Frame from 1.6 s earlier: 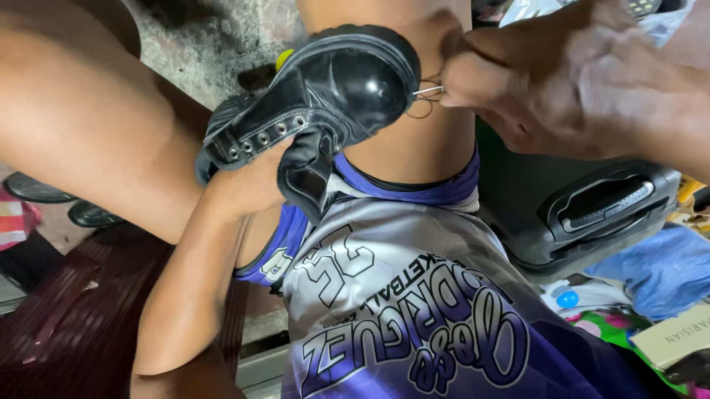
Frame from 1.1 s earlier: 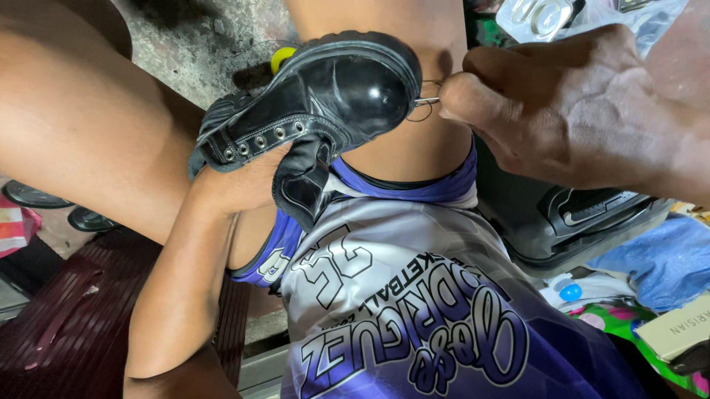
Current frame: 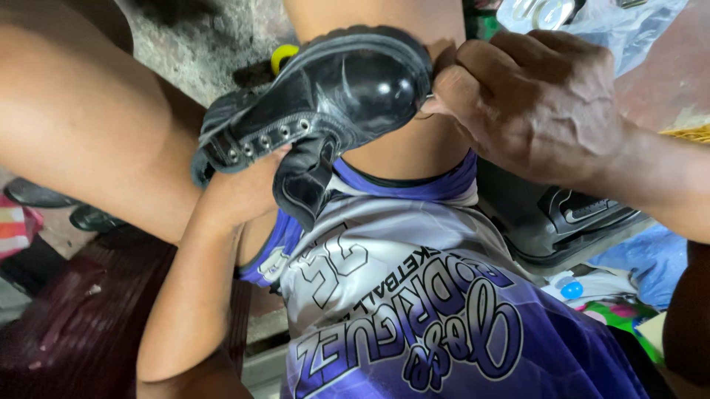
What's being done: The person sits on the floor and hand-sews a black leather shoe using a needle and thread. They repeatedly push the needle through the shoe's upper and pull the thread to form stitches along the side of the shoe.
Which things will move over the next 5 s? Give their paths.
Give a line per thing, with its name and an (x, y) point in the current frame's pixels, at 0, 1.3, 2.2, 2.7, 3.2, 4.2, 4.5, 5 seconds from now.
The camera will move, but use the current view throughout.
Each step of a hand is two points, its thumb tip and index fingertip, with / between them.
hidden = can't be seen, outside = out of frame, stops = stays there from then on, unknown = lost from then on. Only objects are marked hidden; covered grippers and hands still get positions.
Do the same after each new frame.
black leather shoe: (318, 111) (330, 91) (298, 119) (291, 128) (304, 125) (308, 117) (324, 102) (312, 108)
sewing awl needle: (432, 98) (531, 99) (462, 112) hidden hidden (472, 80) (473, 84) (471, 73)
black sewing thread: (424, 115) (459, 92) (442, 124) (453, 90) (452, 111) (471, 61) (469, 74) (458, 67)
left hand: (304, 161)/(305, 131) (446, 104)/(455, 91) (429, 158)/(443, 46) (442, 156)/(454, 29) (460, 155)/(463, 34) (226, 226)/(209, 200) (243, 209)/(230, 198) (266, 185)/(262, 174)
right hand: (430, 109)/(460, 80) (467, 173)/(468, 98) (452, 121)/(451, 91) (648, 47)/(652, 17) (532, 86)/(520, 56) (407, 112)/(458, 28) stops

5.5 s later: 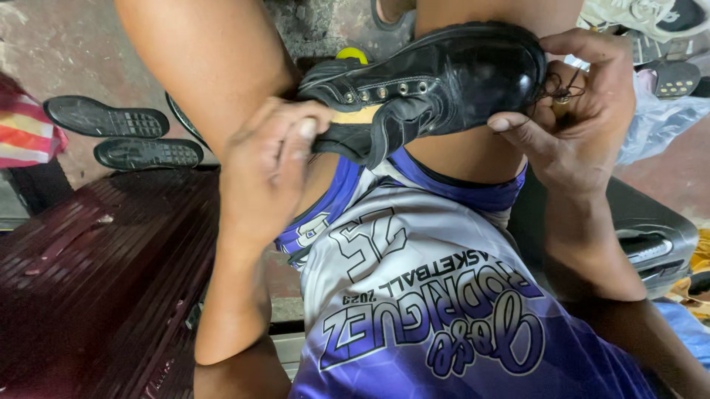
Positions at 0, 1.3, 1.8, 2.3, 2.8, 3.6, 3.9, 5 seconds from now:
black leather shoe: (424, 89) (425, 84) (430, 88) (412, 95) (414, 92) (422, 81) (423, 86) (387, 100)
black sewing thread: (566, 83) (525, 109) (531, 102) (591, 93) (267, 165) (242, 196) (518, 128) (610, 113)
left hand: (307, 130)/(317, 129) (287, 153)/(287, 142) (340, 141)/(334, 136) (351, 139)/(332, 135) (166, 191)/(161, 218) (339, 140)/(341, 119) (356, 131)/(341, 137) (396, 128)/(403, 114)
right hand: (495, 117)/(559, 53) (503, 110)/(561, 56) (491, 114)/(555, 53) (490, 122)/(554, 63) (494, 111)/(558, 49) (497, 107)/(556, 54) (489, 110)/(554, 48) (585, 114)/(572, 124)

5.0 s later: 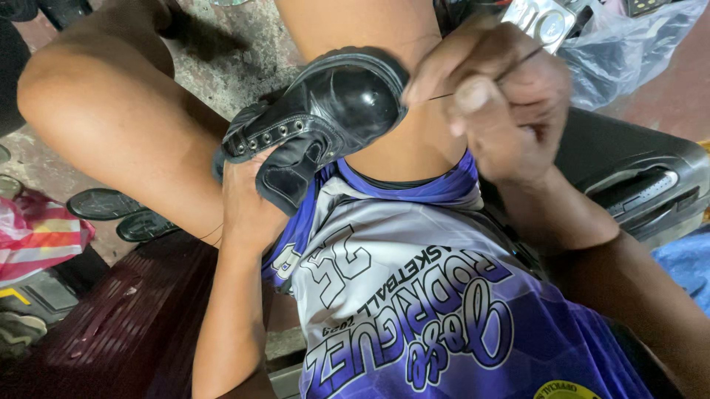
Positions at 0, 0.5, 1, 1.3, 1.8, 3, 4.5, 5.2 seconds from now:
sewing awl needle: hidden hidden hidden hidden (556, 28) (436, 80) (406, 108) (406, 99)
black sewing thread: (449, 95) (333, 132) (186, 179) (181, 176) (200, 205) (184, 194) stops
left hand: (303, 156)/(309, 140) (253, 172)/(252, 170) (401, 127)/(347, 54) (401, 115)/(341, 43) (97, 216)/(65, 225) (388, 128)/(358, 36) (386, 147)/(365, 33) (384, 132)/(362, 38)
right hand: (450, 95)/(452, 105) (380, 45)/(399, 72) (403, 24)/(419, 72) outside/(421, 41) outside/(538, 2) (456, 87)/(438, 78) (448, 96)/(439, 94) (448, 95)/(427, 96)

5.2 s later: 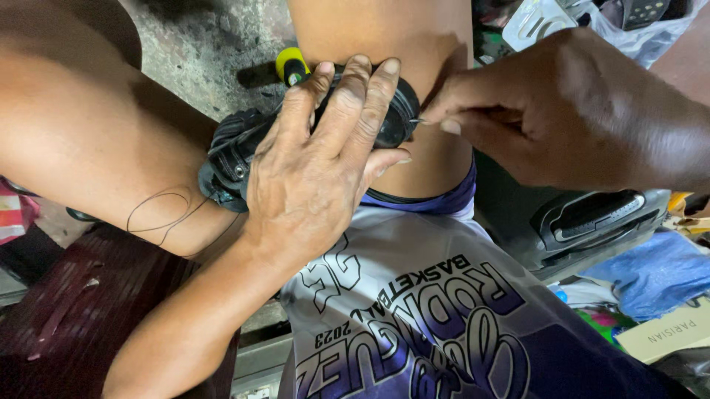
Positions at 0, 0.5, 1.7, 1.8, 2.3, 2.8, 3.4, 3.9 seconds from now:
black leather shoe: (311, 131) (311, 131) (374, 95) (374, 95) (374, 95) (337, 118) (325, 122) (328, 126)
sewing awl needle: (419, 121) (415, 119) (529, 57) (533, 66) (539, 62) (473, 115) (447, 109) (432, 124)
black sewing thread: (164, 213) (164, 213) (164, 213) (185, 264) (209, 260) (181, 282) hidden hidden
left hand: (398, 161)/(389, 65) (397, 161)/(385, 66) (140, 272)/(119, 275) (173, 266)/(149, 264) (226, 267)/(220, 265) (279, 189)/(289, 160) (321, 166)/(327, 153) (322, 168)/(330, 149)
right hand: (466, 126)/(441, 119) (475, 129)/(454, 113) (544, 54)/(543, 52) (545, 59)/(561, 67) (563, 55)/(547, 59) (475, 127)/(489, 108) (470, 129)/(456, 117) (455, 136)/(467, 119)

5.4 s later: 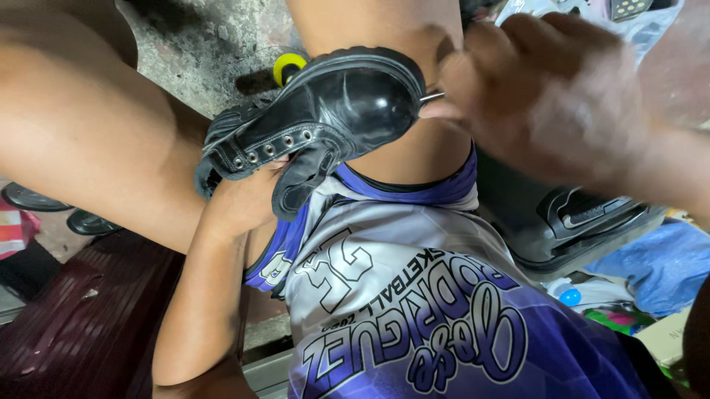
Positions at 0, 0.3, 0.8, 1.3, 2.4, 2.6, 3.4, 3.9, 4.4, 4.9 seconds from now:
black leather shoe: (316, 122) (317, 124) (321, 130) (313, 126) (306, 121) (302, 128) (310, 127) (319, 122) (315, 124) (320, 117)
sewing awl needle: (436, 96) (427, 103) (569, 68) (548, 90) hidden hidden hidden (465, 91) (467, 86) (475, 91)
black sewing thread: hidden hidden (437, 89) (460, 80) (245, 228) (243, 227) (493, 79) (475, 77) (457, 86) (179, 210)
left hand: (308, 165)/(316, 138) (308, 161)/(316, 133) (229, 216)/(238, 187) (471, 95)/(487, 65) (411, 131)/(437, 81) (432, 147)/(447, 89) (230, 217)/(228, 186) (241, 225)/(224, 200) (208, 241)/(212, 238) (121, 236)/(113, 264)
right hand: (427, 115)/(460, 78) (438, 118)/(471, 95) (509, 87)/(566, 74) (488, 111)/(569, 86) (485, 47)/(484, 24) (536, 44)/(531, 15) (517, 99)/(482, 41) (414, 117)/(444, 45) (419, 105)/(438, 39) (409, 125)/(441, 47)

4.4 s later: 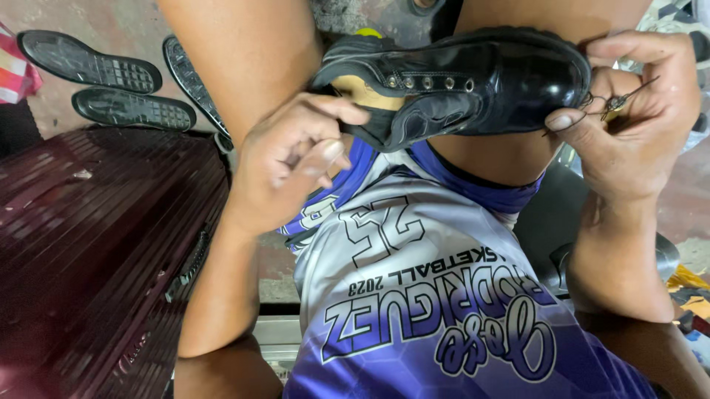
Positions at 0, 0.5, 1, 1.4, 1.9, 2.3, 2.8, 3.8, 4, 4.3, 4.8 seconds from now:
black leather shoe: (453, 86) (448, 86) (450, 85) (458, 83) (443, 92) (467, 90) (456, 73) (484, 86) stops
sewing awl needle: (614, 105) (625, 111) (617, 102) (613, 109) hidden hidden hidden (655, 91) (648, 104) (639, 121) (625, 146)
black sewing thread: (605, 102) (298, 109) (279, 135) (265, 134) (582, 114) (634, 118) (627, 14) (357, 96) (328, 118) (541, 84) (616, 84)
left hand: (331, 148)/(337, 146) (219, 114)/(199, 139) (190, 135)/(186, 125) (394, 113)/(382, 108) (393, 105)/(385, 119) (445, 104)/(447, 99) (397, 119)/(370, 131) (485, 144)/(516, 97) (266, 123)/(281, 124) (219, 113)/(164, 110) (574, 143)/(605, 43)
right hand: (554, 108)/(609, 55) (542, 121)/(614, 61) (550, 111)/(615, 53) (539, 111)/(606, 53) (556, 171)/(626, 66) (695, 117)/(673, 125) (582, 45)/(581, 85) (698, 8)/(655, 69) outside/(685, 60) outside/(672, 97) (597, 134)/(594, 111)

